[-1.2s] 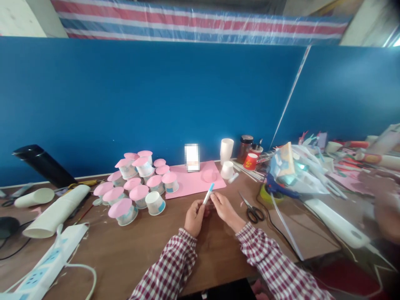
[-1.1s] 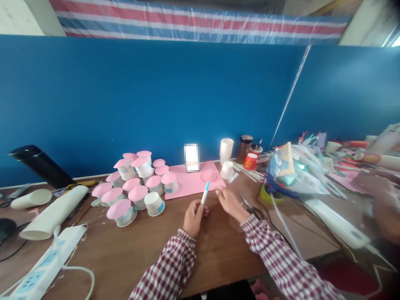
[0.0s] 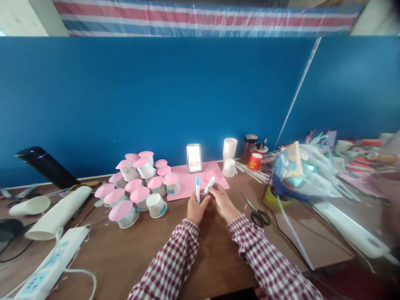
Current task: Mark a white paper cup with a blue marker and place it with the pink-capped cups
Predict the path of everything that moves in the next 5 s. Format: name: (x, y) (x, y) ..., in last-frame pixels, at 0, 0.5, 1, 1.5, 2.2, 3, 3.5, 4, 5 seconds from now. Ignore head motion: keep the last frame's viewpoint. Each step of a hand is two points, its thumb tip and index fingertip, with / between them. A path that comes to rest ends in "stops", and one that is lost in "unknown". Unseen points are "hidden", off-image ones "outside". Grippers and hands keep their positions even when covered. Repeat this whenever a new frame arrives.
white marker with blue cap: (198, 189) (192, 188) (185, 187) (186, 187) (184, 190) (184, 190) (187, 191) stops
small white glue tube: (209, 185) (205, 185) (197, 189) (197, 189) (201, 190) (201, 189) (203, 188) stops
left hand: (210, 196)/(205, 191) (203, 191)/(199, 187) (197, 188)/(197, 186) (198, 189)/(198, 188) (200, 190)/(196, 191) (200, 190)/(198, 190) (200, 190)/(202, 188) stops
right hand: (208, 187)/(208, 186) (208, 185)/(204, 188) (206, 190)/(202, 195) (201, 196)/(199, 199) (214, 185)/(213, 183) (214, 183)/(214, 184) (214, 183)/(214, 181) (213, 183)/(212, 181) (210, 186)/(208, 185)

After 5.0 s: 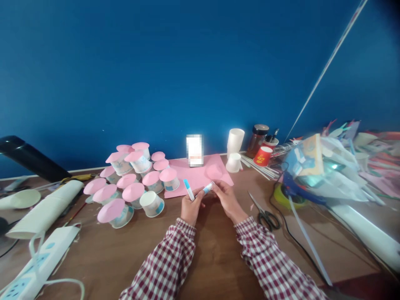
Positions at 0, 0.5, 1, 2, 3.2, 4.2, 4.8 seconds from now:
white marker with blue cap: (189, 190) (198, 192) (196, 188) (210, 185) (204, 184) (202, 186) (206, 188)
small white glue tube: (208, 188) (209, 191) (209, 198) (211, 192) (200, 192) (198, 191) (201, 189)
left hand: (204, 190)/(204, 188) (209, 194)/(210, 189) (208, 195)/(211, 197) (213, 203)/(206, 188) (206, 196)/(205, 186) (206, 196)/(202, 187) (210, 201)/(199, 184)
right hand: (213, 184)/(211, 183) (213, 183)/(214, 186) (205, 189)/(202, 190) (206, 188)/(205, 190) (203, 190)/(198, 186) (202, 192)/(197, 190) (202, 196)/(199, 195)

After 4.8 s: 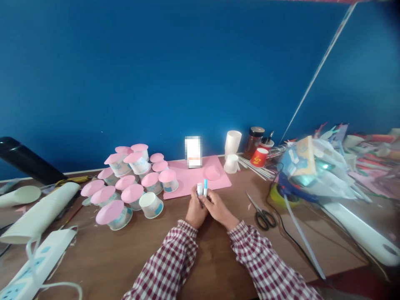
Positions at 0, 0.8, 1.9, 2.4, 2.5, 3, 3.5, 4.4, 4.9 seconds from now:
white marker with blue cap: (205, 188) (243, 179) (241, 177) hidden hidden hidden (243, 181) stops
small white glue tube: (200, 190) hidden hidden hidden hidden hidden hidden (245, 178) (245, 178)
plain white paper cup: (231, 164) (231, 164) (231, 164) (230, 162) (230, 161) (233, 157) (237, 157) (201, 184) (197, 182)
left hand: (209, 202)/(198, 184) (211, 199)/(205, 186) (211, 200)/(205, 186) (210, 200)/(205, 186) (210, 199)/(205, 186) (211, 200)/(206, 187) (211, 200)/(207, 187) (197, 189)/(195, 182) (190, 188)/(198, 181)
right hand: (201, 196)/(198, 196) (245, 182)/(245, 181) (240, 178)/(244, 173) (228, 168)/(236, 162) (228, 167)/(235, 162) (231, 162)/(237, 158) (241, 155)/(234, 155) (205, 194)/(201, 181) (200, 193)/(199, 175)

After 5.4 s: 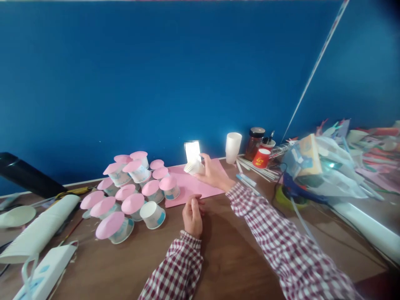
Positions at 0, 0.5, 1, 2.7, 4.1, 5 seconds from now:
plain white paper cup: (194, 167) (174, 169) hidden (167, 166) stops
white paper cup with blue print: (152, 215) (152, 215) (152, 215) hidden (221, 161) (223, 160)
left hand: (193, 198)/(200, 196) (188, 199)/(190, 194) (190, 199)/(193, 194) (191, 225)/(188, 211) (201, 212)/(201, 201) (202, 212)/(201, 200)
right hand: (196, 175)/(198, 156) (174, 163)/(171, 163) unknown

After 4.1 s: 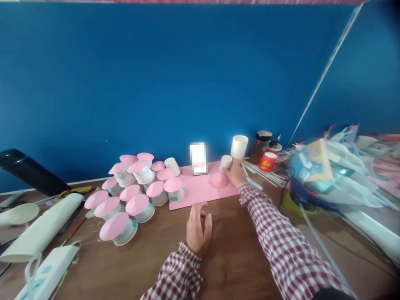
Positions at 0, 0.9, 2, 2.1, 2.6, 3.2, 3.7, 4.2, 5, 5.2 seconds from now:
white paper cup with blue print: (226, 164) (228, 163) (244, 133) (243, 136) (241, 140) stops
right hand: (225, 168)/(231, 164) (226, 168)/(233, 164) (246, 137)/(236, 135) (246, 140)/(232, 135) (237, 146)/(234, 137) (240, 147)/(240, 133) (241, 143)/(242, 141) (239, 143)/(240, 143) (238, 142)/(238, 133) (225, 167)/(222, 155)

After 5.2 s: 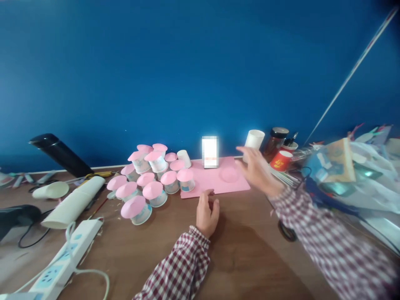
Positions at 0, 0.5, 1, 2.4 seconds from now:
pink-capped paper cup: (186, 180) (186, 180) (187, 180) (173, 149)
left hand: (216, 201)/(214, 191) (196, 213)/(197, 204) (188, 204)/(185, 194) (188, 205)/(185, 193)
right hand: (239, 161)/(236, 148) (208, 205)/(204, 189) (185, 191)/(192, 172) (174, 156)/(179, 144)

